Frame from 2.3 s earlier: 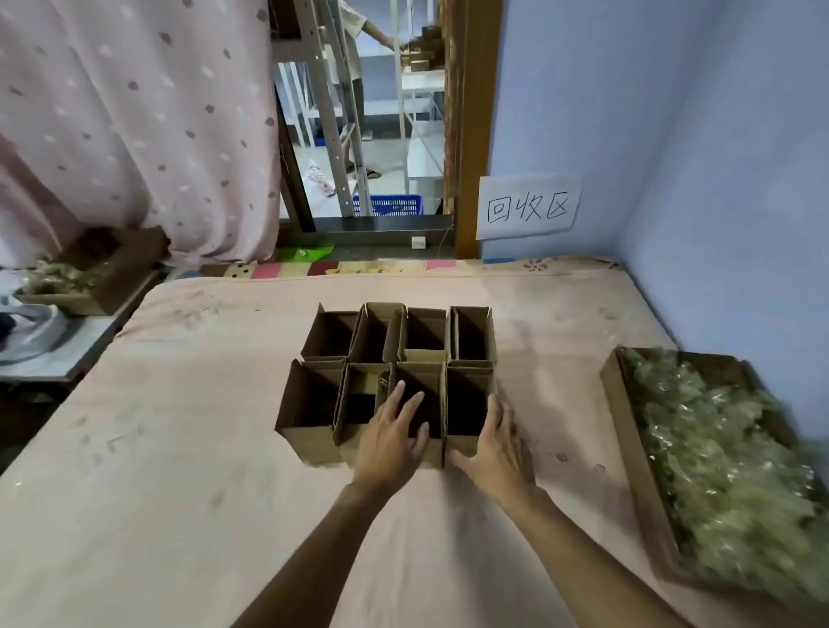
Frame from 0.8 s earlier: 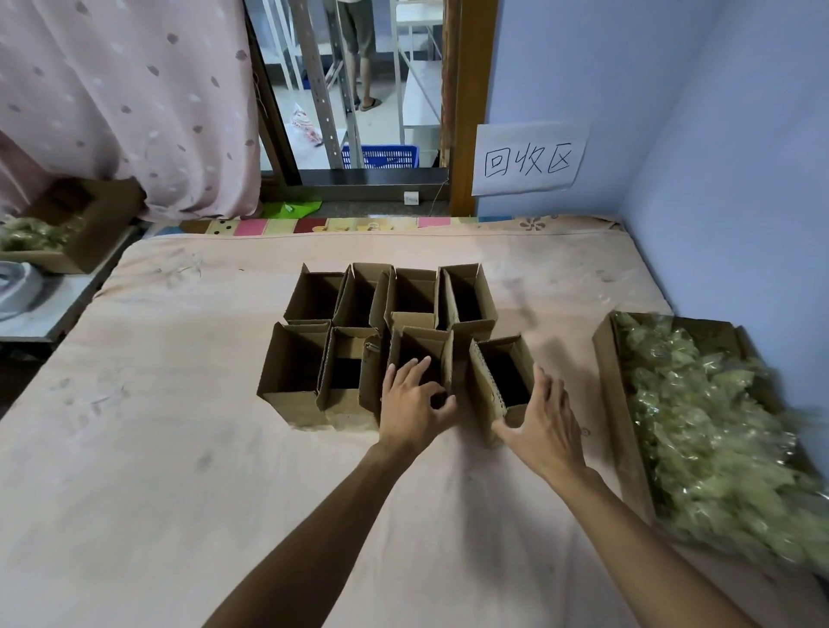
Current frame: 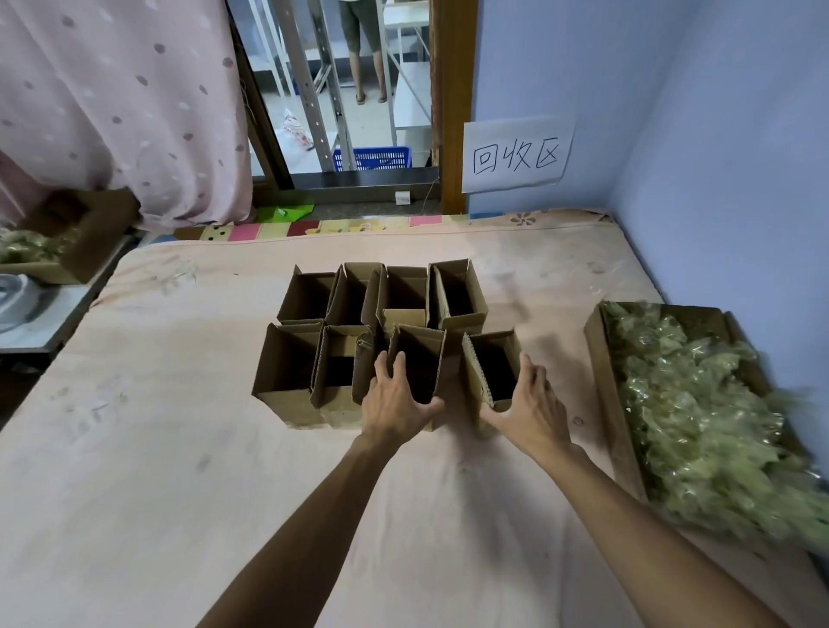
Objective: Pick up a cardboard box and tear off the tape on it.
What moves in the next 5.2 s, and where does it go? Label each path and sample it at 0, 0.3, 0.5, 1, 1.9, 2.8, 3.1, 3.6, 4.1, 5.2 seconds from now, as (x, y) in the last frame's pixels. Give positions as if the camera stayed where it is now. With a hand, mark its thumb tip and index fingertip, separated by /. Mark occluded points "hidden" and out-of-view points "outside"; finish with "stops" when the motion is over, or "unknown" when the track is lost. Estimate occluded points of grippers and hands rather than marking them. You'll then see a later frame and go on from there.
small open cardboard box: (492, 378) (505, 381) (512, 379) (527, 410) (512, 569) (522, 601) (528, 625) (530, 577) (553, 610) outside
small open cardboard box: (416, 372) (420, 375) (428, 383) (440, 404) (432, 509) (437, 559) (427, 552) stops
left hand: (440, 399)/(399, 352) (441, 405)/(399, 356) (449, 406)/(404, 357) (464, 441)/(414, 381) (448, 548)/(401, 493) (451, 599)/(413, 543) outside (484, 612)/(476, 569) (496, 625)/(477, 568) outside
right hand: (479, 406)/(527, 353) (495, 411)/(543, 356) (503, 411)/(554, 353) (522, 441)/(574, 377) (500, 566)/(567, 510) (510, 606)/(586, 545) outside/(629, 607) (505, 615)/(597, 575) outside/(635, 600) outside

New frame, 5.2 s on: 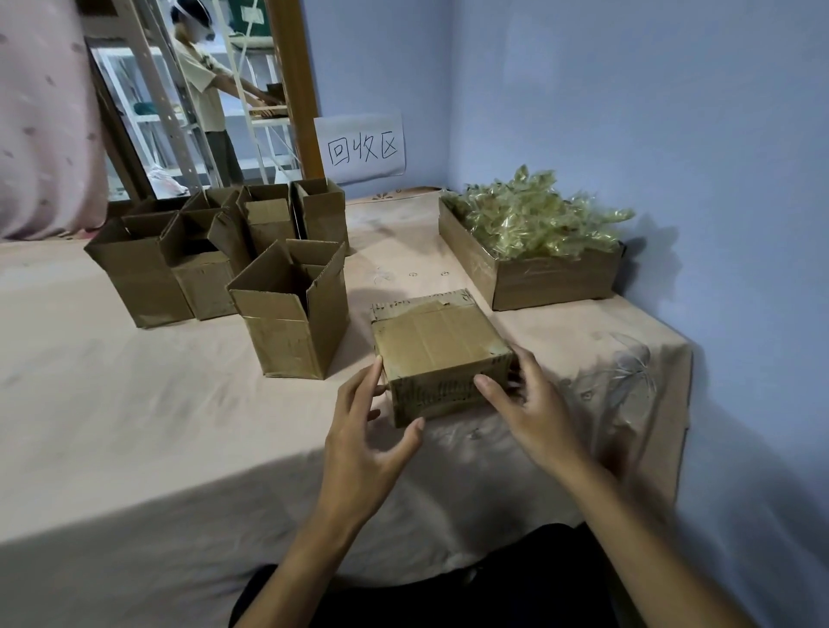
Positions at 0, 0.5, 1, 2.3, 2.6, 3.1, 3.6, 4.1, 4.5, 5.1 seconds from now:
small open cardboard box: (438, 355) (439, 356) (450, 344) (485, 332) (497, 338) (491, 346) (495, 349) (474, 329) (411, 330) (413, 329)
left hand: (424, 418)/(377, 352) (416, 422)/(393, 359) (430, 403)/(414, 339) (503, 384)/(498, 285) (520, 394)/(515, 296) (517, 401)/(509, 297) (515, 405)/(515, 304) (496, 374)/(491, 279) (430, 377)/(421, 280) (436, 373)/(425, 280)
right hand: (478, 378)/(492, 342) (460, 421)/(487, 342) (454, 406)/(495, 332) (537, 341)/(530, 282) (541, 335)/(534, 318) (534, 343)/(546, 340) (536, 337)/(536, 326) (518, 324)/(505, 295) (453, 310)/(447, 299) (451, 310)/(453, 299)

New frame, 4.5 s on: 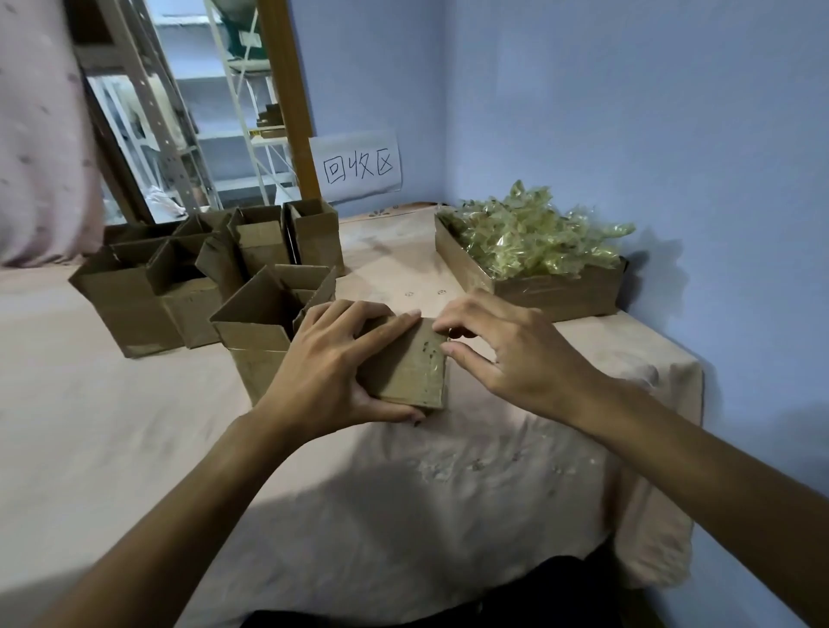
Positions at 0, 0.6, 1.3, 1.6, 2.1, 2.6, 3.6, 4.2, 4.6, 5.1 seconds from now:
small open cardboard box: (402, 363) (403, 361) (412, 361) (403, 362) (344, 359) (337, 356) (343, 350) (351, 352) (359, 355) (360, 355)
left hand: (423, 413)/(411, 308) (429, 409)/(416, 309) (434, 407)/(425, 308) (423, 404)/(411, 307) (363, 404)/(356, 307) (358, 398)/(338, 298) (363, 383)/(352, 293) (370, 388)/(359, 295) (377, 393)/(370, 298) (380, 392)/(370, 297)
right hand: (445, 342)/(439, 329) (443, 342)/(445, 328) (451, 331)/(452, 322) (439, 322)/(440, 319) (390, 328)/(381, 318) (378, 323)/(381, 318) (383, 329)/(380, 319) (390, 323)/(396, 317) (409, 330)/(413, 329) (406, 339)/(407, 335)

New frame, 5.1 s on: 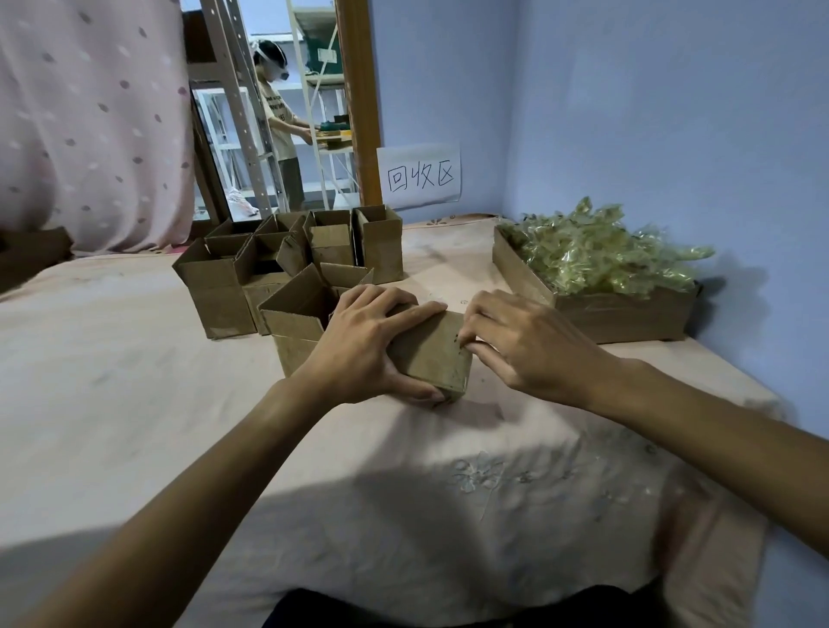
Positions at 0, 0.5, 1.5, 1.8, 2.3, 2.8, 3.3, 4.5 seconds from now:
left hand: (442, 390)/(437, 300) (445, 396)/(446, 306) (438, 392)/(433, 302) (446, 388)/(438, 298) (444, 384)/(428, 299) (441, 379)/(422, 298) (438, 385)/(420, 302) (435, 373)/(420, 294)
right hand: (470, 343)/(471, 339) (479, 353)/(481, 350) (476, 357)/(482, 354) (467, 352)/(480, 340) (474, 375)/(469, 362) (469, 372)/(468, 355) (463, 378)/(471, 366) (463, 372)/(459, 367)

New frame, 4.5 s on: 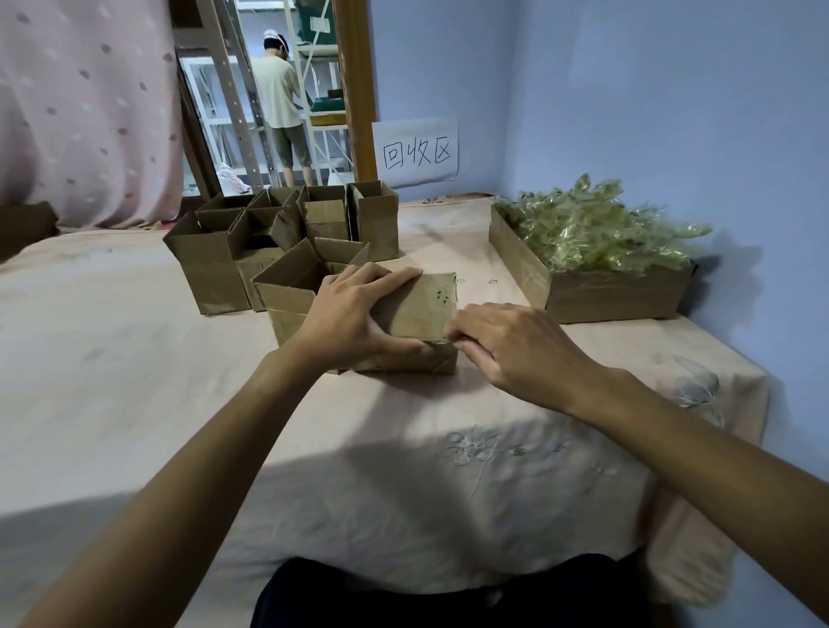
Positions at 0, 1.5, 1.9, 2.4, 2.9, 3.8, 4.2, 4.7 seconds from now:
small open cardboard box: (409, 320) (412, 322) (410, 322) (415, 340) (421, 345) (438, 338) (447, 335) (448, 334)
left hand: (432, 345)/(417, 268) (428, 352)/(414, 273) (428, 354)/(413, 275) (434, 381)/(414, 293) (442, 384)/(421, 298) (459, 377)/(439, 290) (467, 373)/(447, 288) (467, 374)/(451, 287)
right hand: (460, 345)/(456, 340) (467, 318)/(472, 306) (471, 327)/(467, 294) (438, 303)/(443, 298) (457, 318)/(450, 303) (466, 307)/(475, 291) (479, 296)/(487, 284) (479, 305)/(491, 288)

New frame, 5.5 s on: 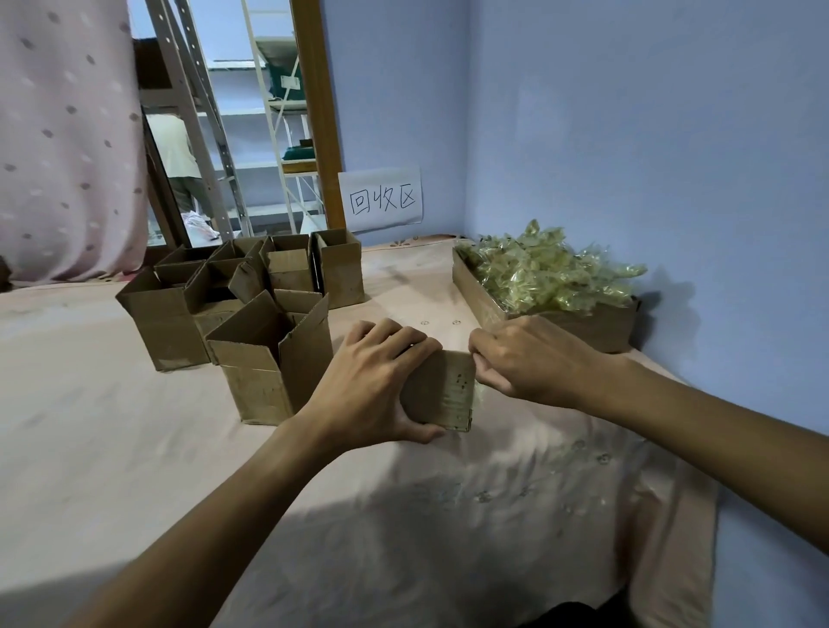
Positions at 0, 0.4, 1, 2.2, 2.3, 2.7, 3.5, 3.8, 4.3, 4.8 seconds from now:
small open cardboard box: (430, 388) (421, 390) (399, 399) (396, 375) (395, 370) (391, 369) (375, 356) stops
left hand: (450, 431)/(434, 345) (440, 434)/(423, 348) (421, 442)/(390, 364) (420, 412)/(388, 338) (420, 406)/(389, 333) (413, 402)/(386, 331) (389, 382)/(387, 315) (397, 372)/(393, 312) (392, 372)/(393, 308) (390, 374)/(394, 312)
right hand: (477, 355)/(490, 357) (455, 355)/(465, 353) (452, 353)/(450, 367) (452, 359)/(442, 351) (453, 357)/(441, 347) (434, 350)/(428, 337) (418, 342)/(424, 331) (432, 322)/(421, 324) (416, 334)/(427, 334) (419, 330)/(423, 318)

